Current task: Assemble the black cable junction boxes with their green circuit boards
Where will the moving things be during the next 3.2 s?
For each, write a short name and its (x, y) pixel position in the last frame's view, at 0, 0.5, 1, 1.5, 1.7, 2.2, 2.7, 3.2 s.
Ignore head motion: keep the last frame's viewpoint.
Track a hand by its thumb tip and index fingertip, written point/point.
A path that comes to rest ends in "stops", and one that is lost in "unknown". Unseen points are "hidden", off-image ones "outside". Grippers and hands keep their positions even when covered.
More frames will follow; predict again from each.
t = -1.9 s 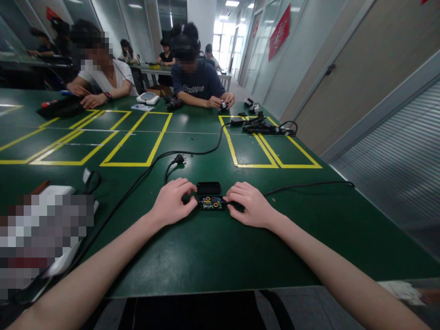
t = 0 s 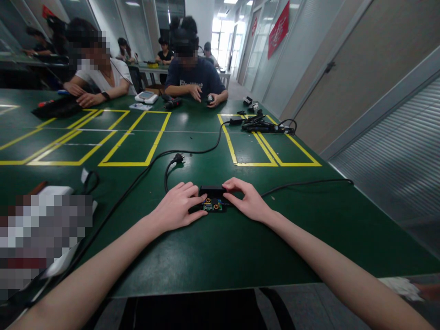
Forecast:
black junction box lid: (212, 192) (213, 193) (213, 200) (213, 201) (213, 200) (215, 204) (217, 205) (211, 206)
left hand: (206, 211)/(205, 201) (205, 211)/(202, 205) (204, 210)/(206, 197) (204, 211)/(204, 203) (207, 210)/(205, 202) (215, 211)/(205, 207) (217, 214)/(211, 204) (217, 218)/(208, 208)
right hand: (224, 195)/(225, 193) (223, 194)/(229, 199) (223, 208)/(229, 208) (222, 212)/(219, 205) (220, 209)/(214, 200) (219, 211)/(216, 203) (219, 213)/(216, 203) (226, 208)/(212, 202)

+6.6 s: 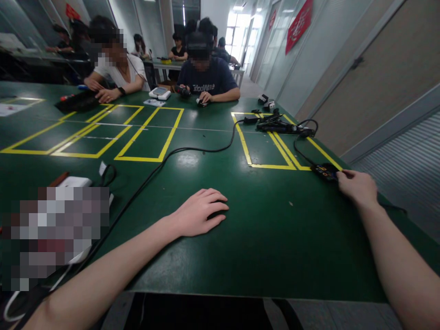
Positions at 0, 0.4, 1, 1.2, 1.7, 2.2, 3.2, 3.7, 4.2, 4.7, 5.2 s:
green circuit board with black power cable: hidden hidden hidden (287, 172) (232, 214) (230, 212) (225, 199) (226, 201) (223, 198) (224, 195) (225, 210)
black junction box lid: hidden hidden hidden hidden (226, 196) (226, 186) stops
black junction box base: hidden hidden hidden (280, 176) (230, 215) stops
left hand: (225, 217)/(229, 212) (224, 217)/(228, 212) (224, 217)/(228, 213) (225, 215)/(229, 210) (226, 227)/(233, 202) (225, 220)/(232, 189) (215, 199)/(216, 198) (218, 210)/(218, 191) (216, 206)/(218, 191) (206, 193)/(209, 192) (207, 208)/(208, 209)

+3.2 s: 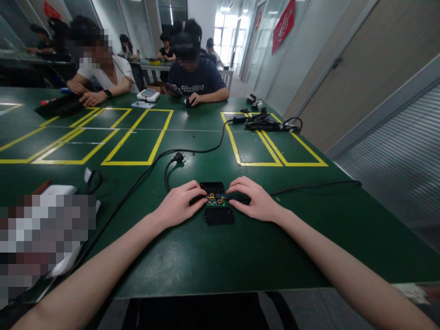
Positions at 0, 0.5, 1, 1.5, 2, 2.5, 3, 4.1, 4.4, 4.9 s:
green circuit board with black power cable: (216, 199) (217, 201) (214, 198) (215, 195) (216, 210) (216, 207) (216, 207) (216, 209) stops
black junction box lid: (212, 187) (212, 187) (212, 187) (212, 187) (212, 187) (212, 187) (212, 187) (217, 192) (217, 193) (218, 203)
black junction box base: (220, 216) (220, 216) (220, 216) (220, 216) (220, 216) (217, 209) (217, 208) (218, 211) stops
left hand: (206, 199)/(207, 198) (209, 210)/(209, 192) (207, 206)/(209, 191) (197, 194)/(200, 193) (198, 209)/(199, 210) (200, 205)/(204, 206) (201, 206)/(204, 209) (206, 215)/(213, 202) (206, 214)/(212, 202) (205, 215)/(207, 205)
right hand: (229, 200)/(227, 197) (231, 208)/(231, 202) (224, 209)/(227, 199) (231, 195)/(234, 199) (232, 208)/(232, 210) (228, 216)/(231, 211) (228, 209)/(231, 209) (230, 198)/(223, 191) (229, 199)/(221, 195) (232, 208)/(225, 204)

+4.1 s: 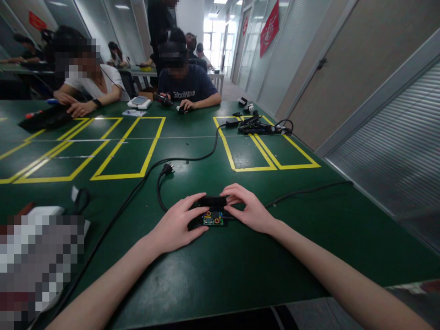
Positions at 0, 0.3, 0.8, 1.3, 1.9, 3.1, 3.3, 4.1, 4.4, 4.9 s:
black junction box lid: (212, 202) (213, 203) (214, 213) (215, 217) (213, 218) (218, 220) (218, 220) (218, 222) (229, 191) (305, 147)
black junction box base: (214, 224) (214, 223) (214, 226) (215, 225) (212, 226) (217, 228) (217, 228) (217, 230) (227, 198) (303, 153)
left hand: (203, 226)/(210, 211) (202, 225)/(209, 212) (202, 227)/(203, 216) (205, 226)/(209, 216) (208, 228)/(207, 219) (215, 230)/(208, 224) (215, 230)/(210, 222) (214, 228)/(211, 218) (204, 215)/(213, 194) (204, 221)/(210, 212)
right hand: (226, 207)/(219, 200) (225, 208)/(217, 204) (228, 217)/(222, 214) (227, 227)/(230, 222) (217, 231)/(211, 216) (219, 230)/(217, 218) (218, 230)/(217, 218) (220, 236)/(218, 222) (235, 200)/(237, 194) (302, 156)/(310, 153)

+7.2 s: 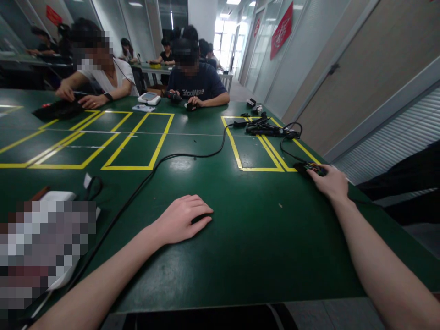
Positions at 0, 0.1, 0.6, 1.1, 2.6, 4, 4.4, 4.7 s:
green circuit board with black power cable: (316, 169) (309, 169) (228, 210) (218, 218) (216, 202) (219, 207) (217, 213) (216, 209)
black junction box lid: hidden hidden (223, 196) (213, 195) (214, 189) stops
black junction box base: (305, 171) (300, 170) (228, 221) (218, 241) (220, 217) (218, 219) (217, 217) (216, 214)
left hand: (211, 217)/(214, 216) (211, 218)/(214, 216) (214, 221)/(220, 204) (216, 234)/(220, 202) (204, 204)/(209, 203) (213, 229)/(208, 208) (209, 220)/(205, 211) (205, 212)/(206, 210)
right hand: (307, 170)/(312, 167) (303, 172)/(309, 169) (228, 213)/(221, 203) (222, 222)/(216, 211) (227, 208)/(214, 206) (232, 205)/(241, 210) (230, 211)/(238, 215) (229, 208)/(231, 209)

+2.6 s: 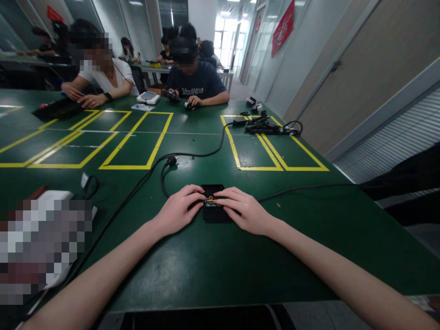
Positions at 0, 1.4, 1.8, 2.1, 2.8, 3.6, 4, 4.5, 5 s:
green circuit board with black power cable: (213, 202) (216, 206) (215, 212) stops
left hand: (201, 203)/(206, 203) (210, 229)/(205, 208) (206, 219)/(202, 211) (203, 212)/(203, 209) (200, 205)/(197, 213) (207, 209)/(207, 188) (208, 217)/(210, 201) (205, 216)/(213, 184) (204, 216)/(214, 186)
right hand: (224, 207)/(212, 205) (230, 204)/(238, 209) (227, 211)/(236, 214) (227, 208)/(228, 208) (225, 216)/(226, 209) (224, 203)/(216, 184) (226, 199)/(221, 200) (226, 201)/(220, 190) (226, 200)/(220, 192)

